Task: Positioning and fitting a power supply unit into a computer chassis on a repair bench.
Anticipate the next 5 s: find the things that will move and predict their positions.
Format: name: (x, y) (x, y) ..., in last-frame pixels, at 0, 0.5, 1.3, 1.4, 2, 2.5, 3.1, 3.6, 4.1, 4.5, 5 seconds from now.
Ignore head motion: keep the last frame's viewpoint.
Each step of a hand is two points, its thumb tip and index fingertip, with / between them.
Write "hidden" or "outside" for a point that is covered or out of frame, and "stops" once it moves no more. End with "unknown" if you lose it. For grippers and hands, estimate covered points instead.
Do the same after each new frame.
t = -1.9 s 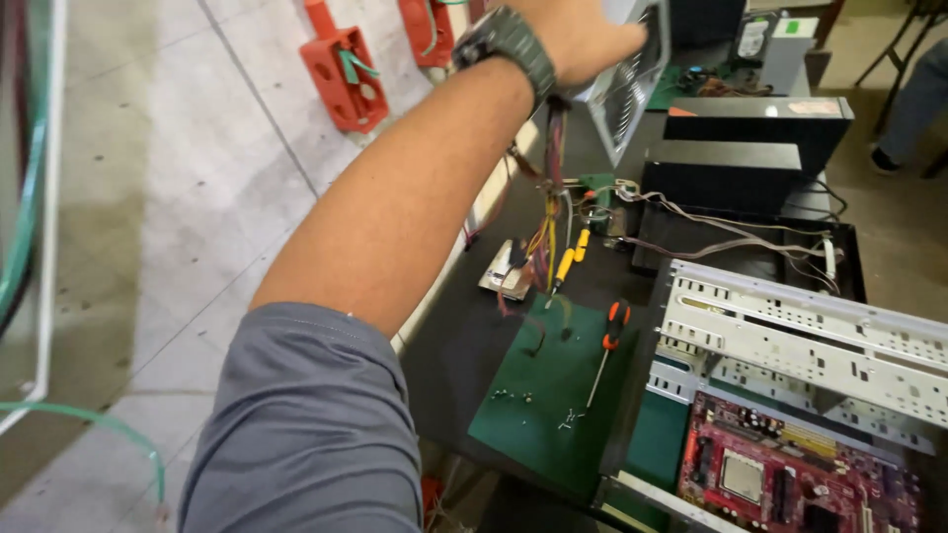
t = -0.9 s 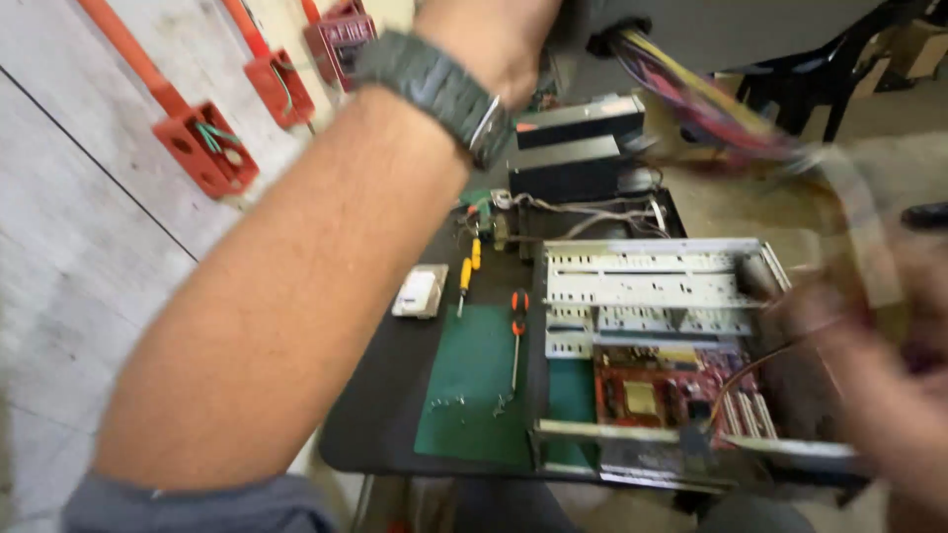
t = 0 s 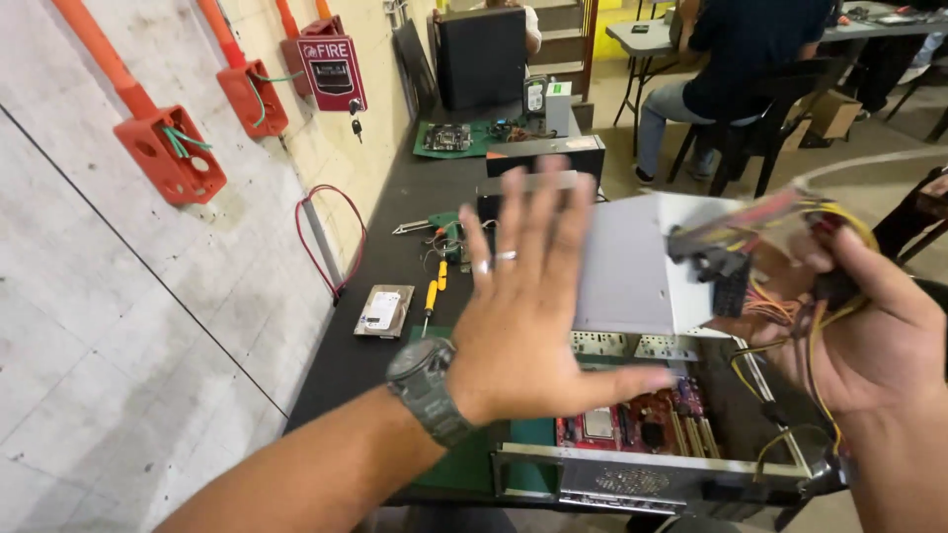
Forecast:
grey power supply unit with cable bundle: (644, 264) (576, 308) (566, 348) (564, 356) (565, 381) (546, 392) (542, 396) (534, 404) (535, 401) (541, 405) (564, 401)
left hand: (667, 390)/(579, 188) (603, 323)/(547, 215) (600, 338)/(540, 280) (600, 340)/(541, 275) (608, 363)/(552, 304) (583, 384)/(533, 323) (592, 390)/(535, 323) (586, 390)/(525, 350) (590, 382)/(537, 381) (526, 435)/(515, 447) (547, 515)/(553, 484)
right hand: (830, 234)/(821, 268) (757, 219)/(735, 220) unknown

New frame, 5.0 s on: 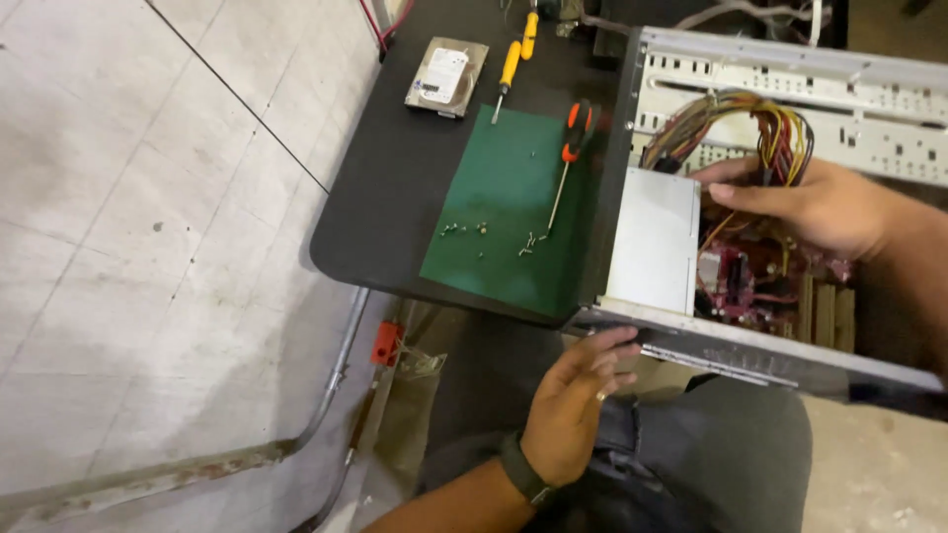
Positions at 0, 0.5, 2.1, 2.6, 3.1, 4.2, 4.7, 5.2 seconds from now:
open computer chassis with red motherboard: (792, 230) (792, 230) hidden hidden (812, 227) (795, 236) (788, 235) (770, 233)
left hand: (609, 364)/(624, 334) (595, 359)/(607, 326) (533, 220)/(525, 226) (548, 201)/(536, 213) (540, 201)/(523, 206) (455, 192)/(462, 190) (462, 186)/(467, 183) (561, 353)/(534, 303)

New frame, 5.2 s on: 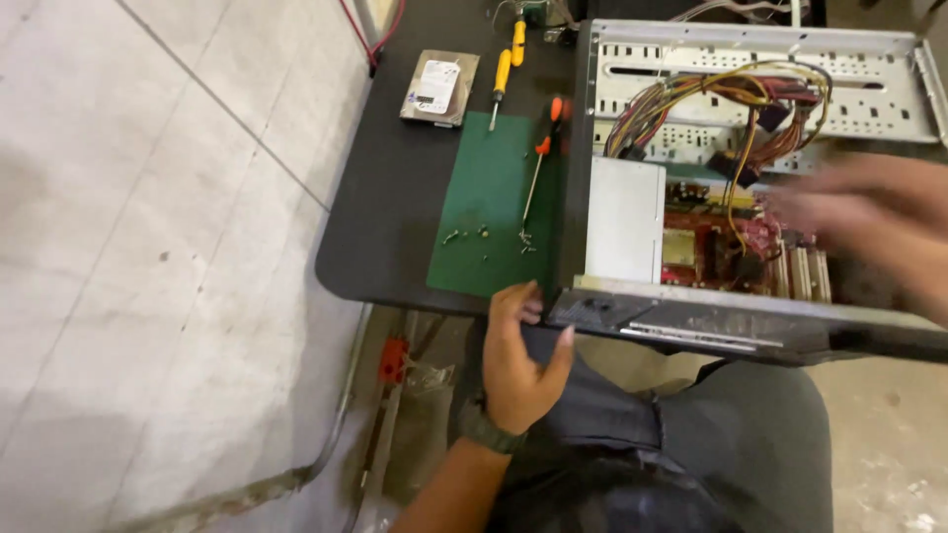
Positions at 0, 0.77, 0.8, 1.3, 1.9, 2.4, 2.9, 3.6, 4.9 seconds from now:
left hand: (566, 329)/(535, 285) (578, 310)/(544, 248) (579, 310)/(543, 248) (594, 304)/(544, 233) (616, 315)/(537, 240) (608, 358)/(575, 307) (599, 350)/(582, 298) (595, 352)/(589, 302) (574, 361)/(590, 306)
right hand: (774, 204)/(762, 193) (619, 144)/(629, 183) (619, 144)/(630, 183) (608, 141)/(635, 130) (617, 139)/(625, 170) (625, 135)/(625, 145) (720, 115)/(746, 115) (641, 171)/(660, 183) (623, 182)/(618, 149)

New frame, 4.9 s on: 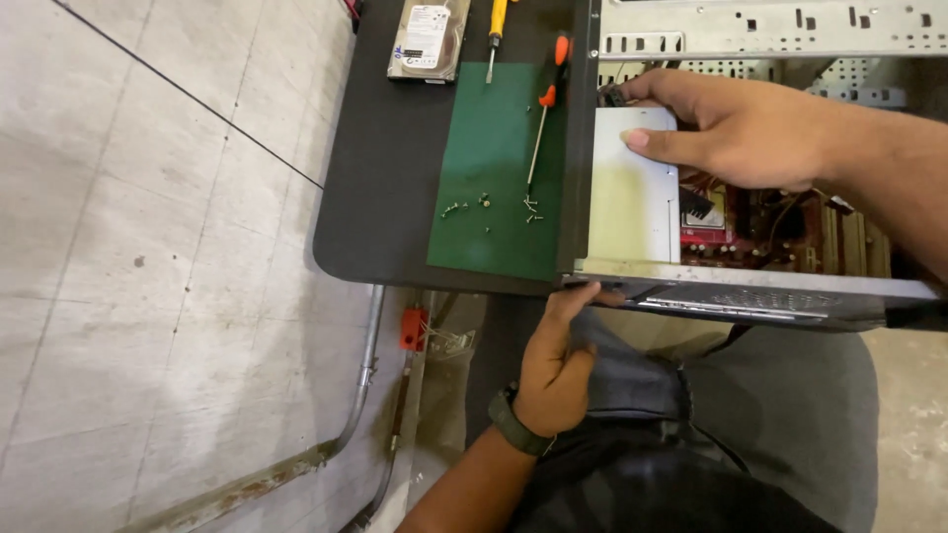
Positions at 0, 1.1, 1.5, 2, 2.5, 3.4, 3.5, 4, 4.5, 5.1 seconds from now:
grey power supply unit with cable bundle: (634, 187) (651, 177) (645, 177) (643, 188) (630, 209) (629, 204) (633, 204) (630, 194) (641, 192) (643, 185)
left hand: (584, 344)/(599, 286) (587, 337)/(607, 280) (572, 346)/(598, 284) (515, 269)/(527, 256) (656, 294)/(714, 108) (600, 359)/(591, 311) (586, 347)/(593, 300) (573, 338)/(597, 297) (585, 338)/(604, 298) (590, 359)/(594, 314)
right hand: (634, 140)/(629, 96) (639, 157)/(640, 105) (626, 141)/(615, 115) (710, 120)/(750, 138) (789, 156)/(777, 142) (732, 127)/(741, 110) (726, 132)/(734, 119) (697, 138)/(672, 139) (688, 147)/(665, 138) (639, 147)/(707, 145)

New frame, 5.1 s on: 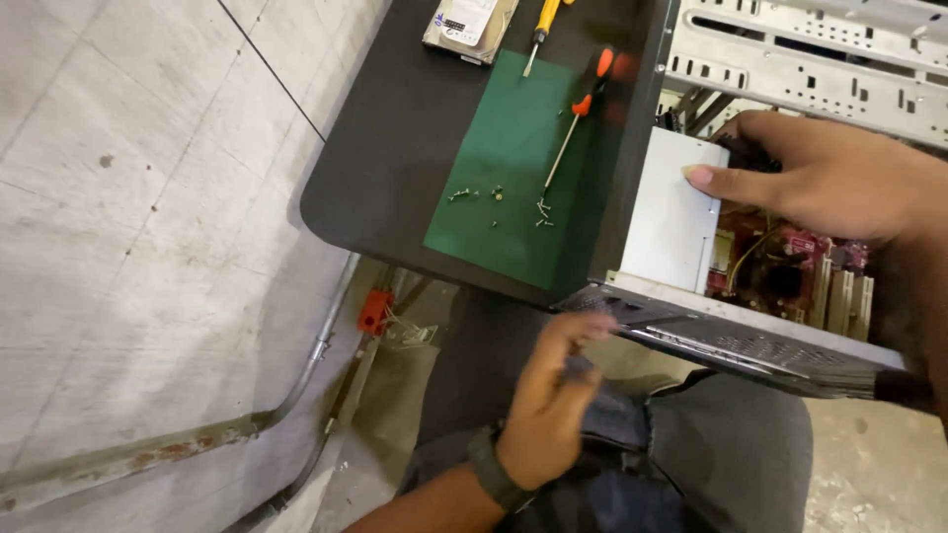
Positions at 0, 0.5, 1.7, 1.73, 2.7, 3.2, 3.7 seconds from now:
grey power supply unit with cable bundle: (674, 210) (679, 213) (683, 218) (683, 217) (684, 220) (695, 236) (747, 191)
left hand: (593, 374)/(610, 328) (595, 366)/(616, 307) (603, 380)/(636, 340) (602, 385)/(631, 339) (578, 262)/(584, 283) (701, 330)/(757, 166) (799, 197)/(765, 161)
right hand: (688, 170)/(749, 184) (707, 158)/(729, 176) (704, 160)/(735, 130) (705, 157)/(734, 142) (777, 168)/(788, 198) (746, 184)/(770, 192) (742, 198)/(754, 198)

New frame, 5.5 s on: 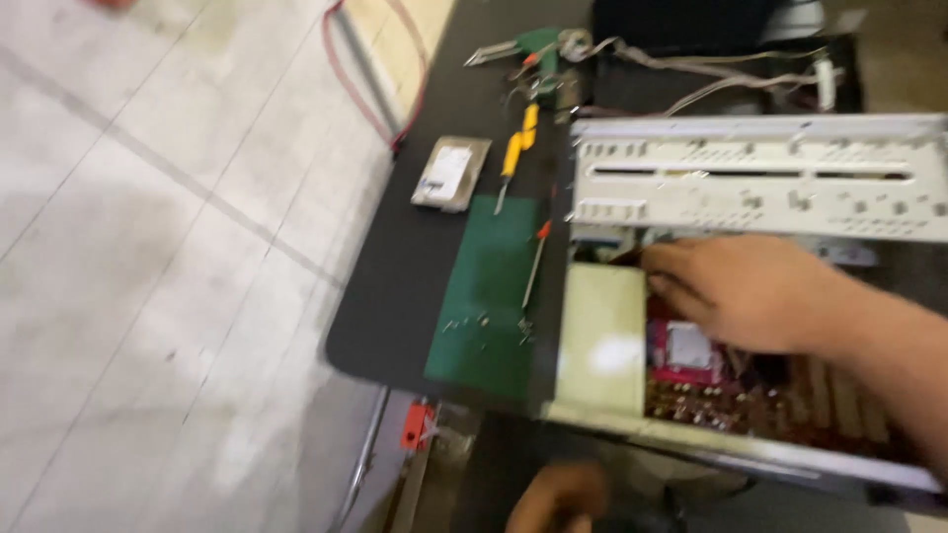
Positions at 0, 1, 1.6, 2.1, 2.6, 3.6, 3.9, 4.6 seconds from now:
grey power supply unit with cable bundle: (604, 341) (612, 335) (619, 335) (621, 331) (622, 332) (678, 299) (687, 286) (675, 265)
left hand: (590, 499)/(586, 456) (576, 508)/(580, 428) (571, 497)/(584, 435) (593, 450)/(573, 435) (597, 438)/(568, 433) (580, 439)/(552, 437) (593, 443)/(572, 434) (599, 441)/(582, 422)
right hand: (648, 284)/(649, 269) (602, 277)/(634, 251) (596, 296)/(645, 255) (595, 297)/(645, 278) (596, 294)/(642, 283) (647, 259)/(667, 258) (653, 248)/(679, 241) (644, 228)/(663, 228)

